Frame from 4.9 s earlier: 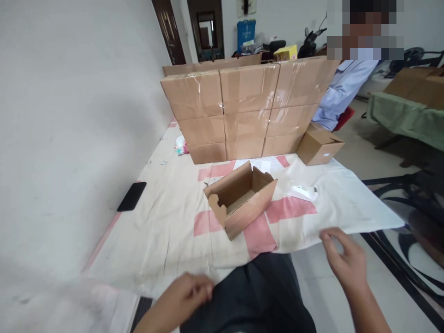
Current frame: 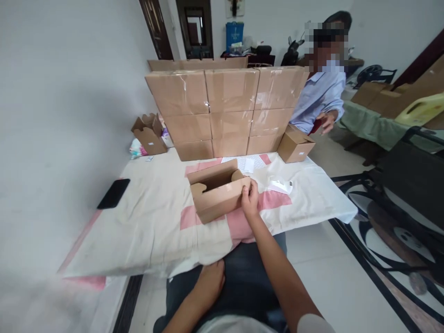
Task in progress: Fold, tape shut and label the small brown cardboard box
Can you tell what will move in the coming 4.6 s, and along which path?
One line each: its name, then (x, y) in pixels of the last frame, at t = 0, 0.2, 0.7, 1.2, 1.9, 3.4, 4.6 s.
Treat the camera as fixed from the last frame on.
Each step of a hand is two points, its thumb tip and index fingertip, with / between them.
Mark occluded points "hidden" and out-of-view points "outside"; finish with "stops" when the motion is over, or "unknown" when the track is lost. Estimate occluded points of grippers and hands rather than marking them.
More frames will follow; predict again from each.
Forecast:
left hand: (230, 282)/(230, 273) (210, 285)/(211, 295) (197, 179)/(201, 181) (218, 195)/(221, 197) (215, 181)/(218, 185) (218, 187)/(220, 189) (217, 186)/(219, 187)
right hand: (245, 187)/(246, 179) (244, 191)/(246, 182) (241, 190)/(244, 180) (241, 190)/(243, 181) (238, 187)/(240, 178) (283, 183)/(289, 184) (292, 186)/(298, 189)

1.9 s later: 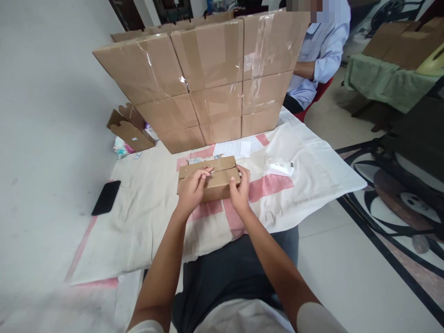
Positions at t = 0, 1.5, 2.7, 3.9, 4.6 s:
left hand: (204, 174)/(209, 177) (209, 180)/(212, 181) (208, 178)/(211, 179) (209, 177)/(211, 179) (209, 182)/(213, 182)
right hand: (232, 177)/(234, 166) (283, 165)/(290, 165) (293, 168)/(301, 170) (291, 176)/(300, 177) (289, 176)/(298, 179)

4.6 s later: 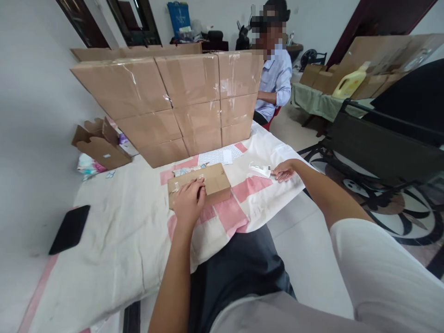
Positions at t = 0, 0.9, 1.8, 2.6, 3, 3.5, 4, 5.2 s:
strip of clear tape: hidden hidden hidden hidden hidden (278, 174) (283, 173) (153, 195)
left hand: (202, 187)/(205, 187) (201, 184)/(203, 183) (200, 188)/(206, 186) (273, 171)/(272, 161) (271, 173)/(269, 163) (270, 173)/(266, 160) (274, 170)/(274, 166) (154, 196)/(155, 202)
right hand: (267, 175)/(275, 176) (267, 175)/(275, 174) (271, 173)/(276, 176) (269, 170)/(277, 174) (273, 168)/(281, 171) (278, 177)/(286, 174) (293, 169)/(299, 175) (185, 188)/(187, 173)

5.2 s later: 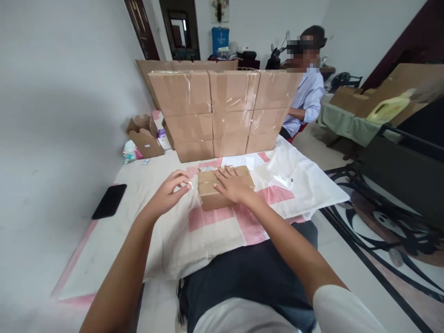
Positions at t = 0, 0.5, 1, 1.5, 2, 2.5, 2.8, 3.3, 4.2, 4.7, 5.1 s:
small brown cardboard box: (225, 187) (226, 185) (225, 185) (216, 186) (195, 187) stops
white label sheet: (238, 162) (238, 162) (238, 162) (238, 162) (239, 161) (245, 154) (244, 153) (247, 157) stops
strip of clear tape: (190, 183) (205, 178) hidden hidden hidden hidden hidden hidden hidden hidden hidden
left hand: (191, 184)/(189, 189) (208, 183)/(203, 179) (211, 180)/(206, 171) (198, 184)/(190, 173) (183, 170)/(174, 165) (255, 159)/(253, 157) (253, 161)/(251, 156) (253, 164)/(253, 159) (250, 164)/(251, 164) (250, 163)/(250, 163) (248, 162)/(246, 158)
right hand: (213, 183)/(215, 171) (214, 182)/(215, 171) (215, 183)/(215, 171) (253, 161)/(248, 161) (249, 168)/(251, 162) (257, 159)/(263, 152) (255, 158)/(258, 157) (254, 160)/(255, 164) stops

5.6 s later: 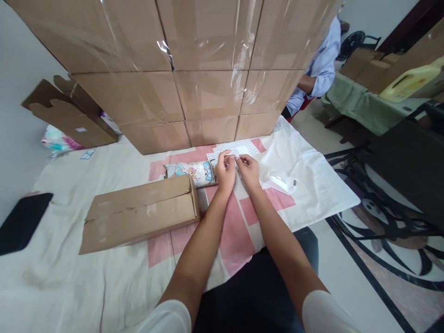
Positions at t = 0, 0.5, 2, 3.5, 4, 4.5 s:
small brown cardboard box: (142, 213) (142, 213) (156, 201) hidden hidden hidden
small white label sticker: (235, 158) (226, 171) (199, 197) hidden hidden hidden
left hand: (231, 157)/(230, 153) (214, 231)/(223, 220) (123, 203)/(120, 183) (173, 216)/(185, 193) (212, 243)/(218, 236) (208, 246)/(213, 242)
right hand: (236, 158)/(236, 160) (224, 171)/(226, 170) (200, 203)/(205, 201) unknown

